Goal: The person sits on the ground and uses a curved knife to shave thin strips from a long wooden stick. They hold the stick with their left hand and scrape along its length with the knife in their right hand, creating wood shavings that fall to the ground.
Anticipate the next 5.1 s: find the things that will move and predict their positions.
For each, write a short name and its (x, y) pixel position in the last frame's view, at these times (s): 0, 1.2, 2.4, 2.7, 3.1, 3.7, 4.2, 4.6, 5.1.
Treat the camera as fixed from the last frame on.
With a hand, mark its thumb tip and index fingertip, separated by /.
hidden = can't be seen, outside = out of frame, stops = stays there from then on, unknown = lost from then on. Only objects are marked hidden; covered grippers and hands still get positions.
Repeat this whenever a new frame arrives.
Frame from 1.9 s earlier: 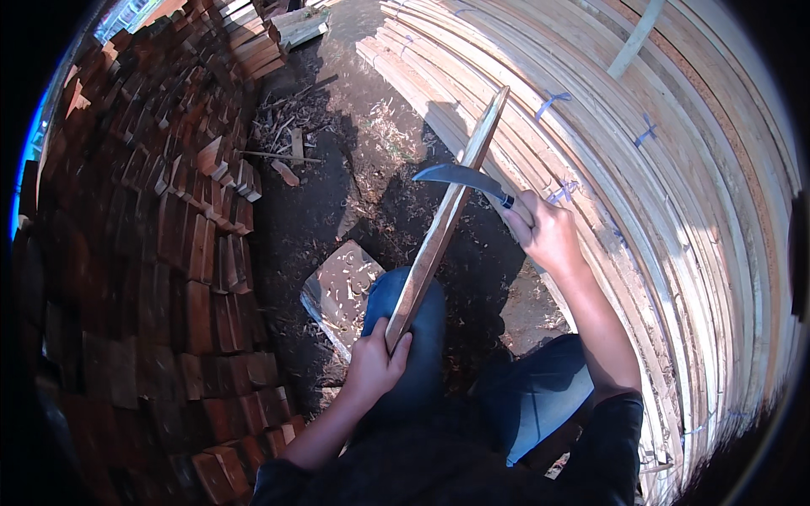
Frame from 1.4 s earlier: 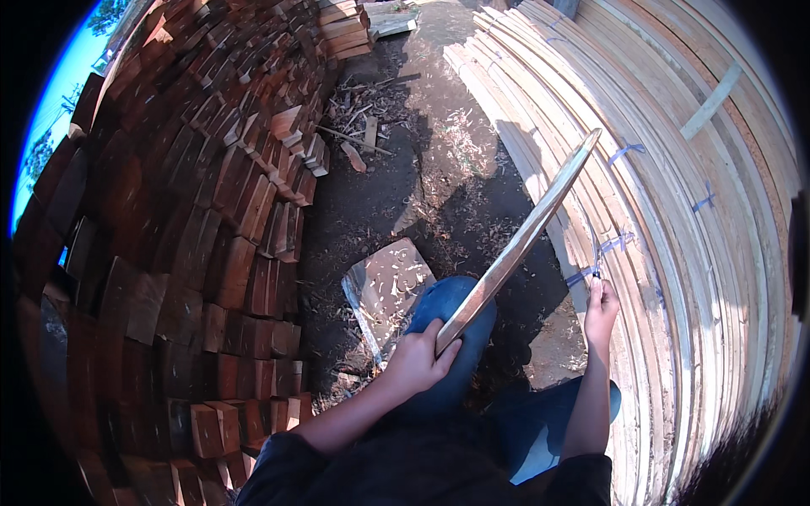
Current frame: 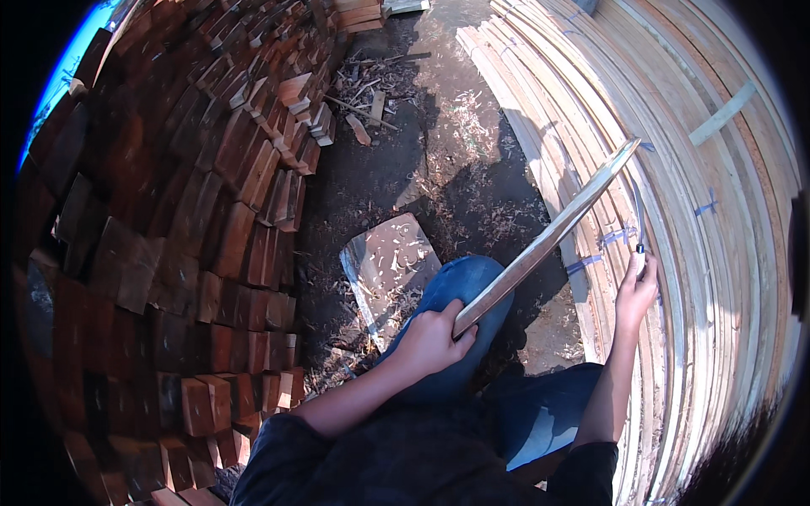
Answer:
long wooden stick: (552, 237) (550, 240) (547, 232) (540, 244) (538, 248) (481, 270) (490, 275) (487, 276) (478, 285)
curved knife with wooden handle: (640, 225) (561, 239) (592, 235) (546, 226) (559, 228) (498, 278) (557, 220) (572, 206) (499, 265)
left hand: (474, 330)/(459, 321) (473, 329)/(457, 322) (470, 330)/(455, 321) (468, 331)/(453, 322) (463, 338)/(447, 327) (413, 373)/(401, 364) stops
right hand: (637, 255)/(643, 254) (590, 267)/(587, 254) (599, 270)/(615, 254) (569, 263)/(587, 245) (586, 254)/(604, 249) (520, 302)/(545, 298) (553, 261)/(573, 266) (573, 240)/(587, 253) (519, 283)/(546, 277)

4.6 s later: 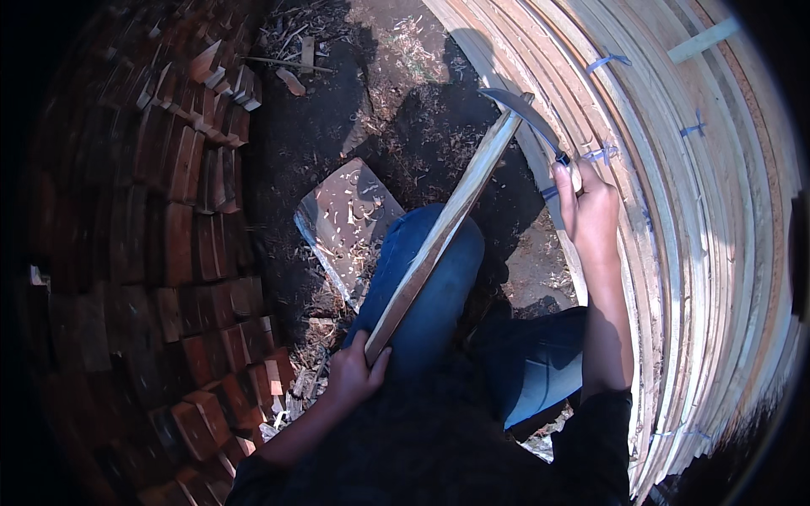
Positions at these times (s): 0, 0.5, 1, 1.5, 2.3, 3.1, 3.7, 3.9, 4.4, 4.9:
long wooden stick: (448, 221) (439, 234) (447, 217) (427, 216) (383, 212) (430, 219) (436, 213) (432, 229) (421, 211) (410, 221)
curved knife with wooden handle: (542, 130) (458, 214) (520, 154) (502, 151) (450, 200) (481, 202) (563, 136) (449, 213) (487, 146) (430, 208)
left hand: (387, 350)/(369, 340) (388, 348)/(372, 337) (388, 345)/(371, 334) (379, 345)/(366, 341) (359, 361)/(342, 354) (380, 348)/(364, 340) (382, 345)/(365, 338) (384, 345)/(366, 336) (379, 344)/(362, 335) (376, 343)/(363, 335)
right hand: (548, 173)/(567, 186) (486, 233)/(519, 222) (532, 196)/(555, 201) (516, 192)/(534, 200) (463, 235)/(491, 237) (497, 216)/(533, 203) (571, 175)/(589, 182) (471, 236)/(509, 228) (498, 201)/(534, 202) (470, 219)/(514, 208)

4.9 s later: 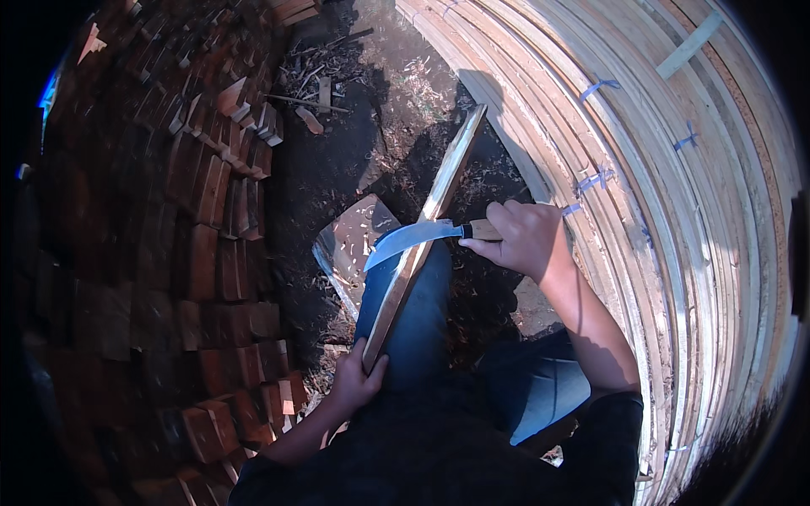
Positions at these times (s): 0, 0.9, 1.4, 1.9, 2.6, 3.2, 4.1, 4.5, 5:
long wooden stick: (419, 247) (414, 238) (413, 238) (405, 233) (413, 235) (421, 235) (441, 242) (444, 244) (446, 247)
curved knife with wooden handle: (433, 230) (495, 139) (488, 171) (462, 250) (467, 241) (510, 198) (491, 185) (478, 193) (485, 235)
right hand: (468, 240)/(506, 228) (523, 171)/(506, 179) (512, 213)/(500, 203) (496, 297)/(482, 278) (504, 277)/(490, 262) (553, 230)/(538, 221) (534, 197)/(521, 199) (513, 224)/(509, 218) (509, 277)/(507, 253)

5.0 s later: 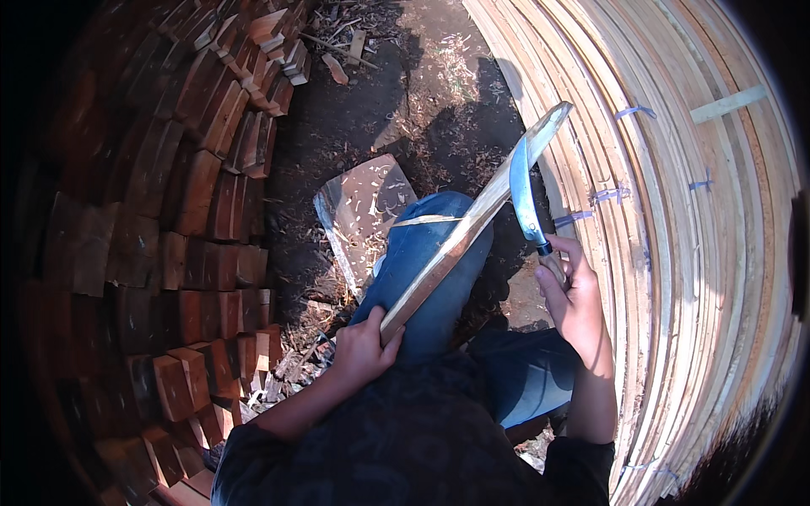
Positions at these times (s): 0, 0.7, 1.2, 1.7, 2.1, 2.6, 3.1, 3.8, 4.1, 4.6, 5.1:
long wooden stick: (475, 221) (478, 236) (479, 230) (477, 231) (473, 236) (477, 234) (480, 234) (506, 226) (507, 228) (520, 232) (516, 225)
curved knife with wooden handle: (529, 218) (506, 230) (507, 222) (545, 183) (501, 232) (457, 275) (444, 289) (454, 283) (516, 242) (476, 274) (478, 268)
left hand: (401, 330)/(382, 324) (404, 335)/(386, 327) (404, 338)/(389, 325) (403, 341)/(400, 320) (404, 338)/(392, 323) (405, 336)/(392, 322) (406, 335)/(394, 319) (436, 322)/(421, 311) stops
right hand: (545, 264)/(546, 240) (540, 264)/(541, 240) (524, 261)/(530, 233) (544, 231)/(550, 206) (518, 274)/(521, 247) (493, 306)/(494, 279) (460, 324)/(474, 301) (470, 317)/(495, 313) (515, 286)/(536, 287) (489, 301)/(519, 303) (504, 283)/(533, 283)

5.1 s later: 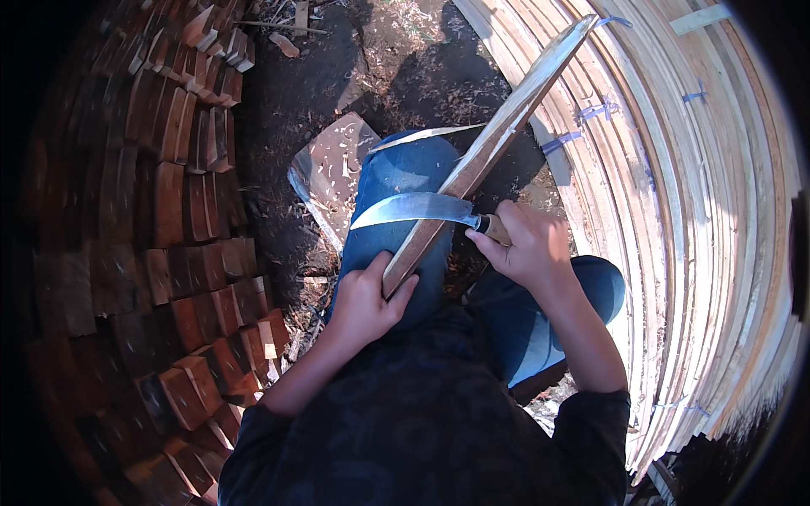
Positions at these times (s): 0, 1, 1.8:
long wooden stick: (485, 152) (482, 160) (464, 139)
curved knife with wooden handle: (445, 207) (498, 145) (486, 105)
right hand: (478, 220)/(514, 215) (521, 176)/(544, 185) (509, 144)/(532, 150)

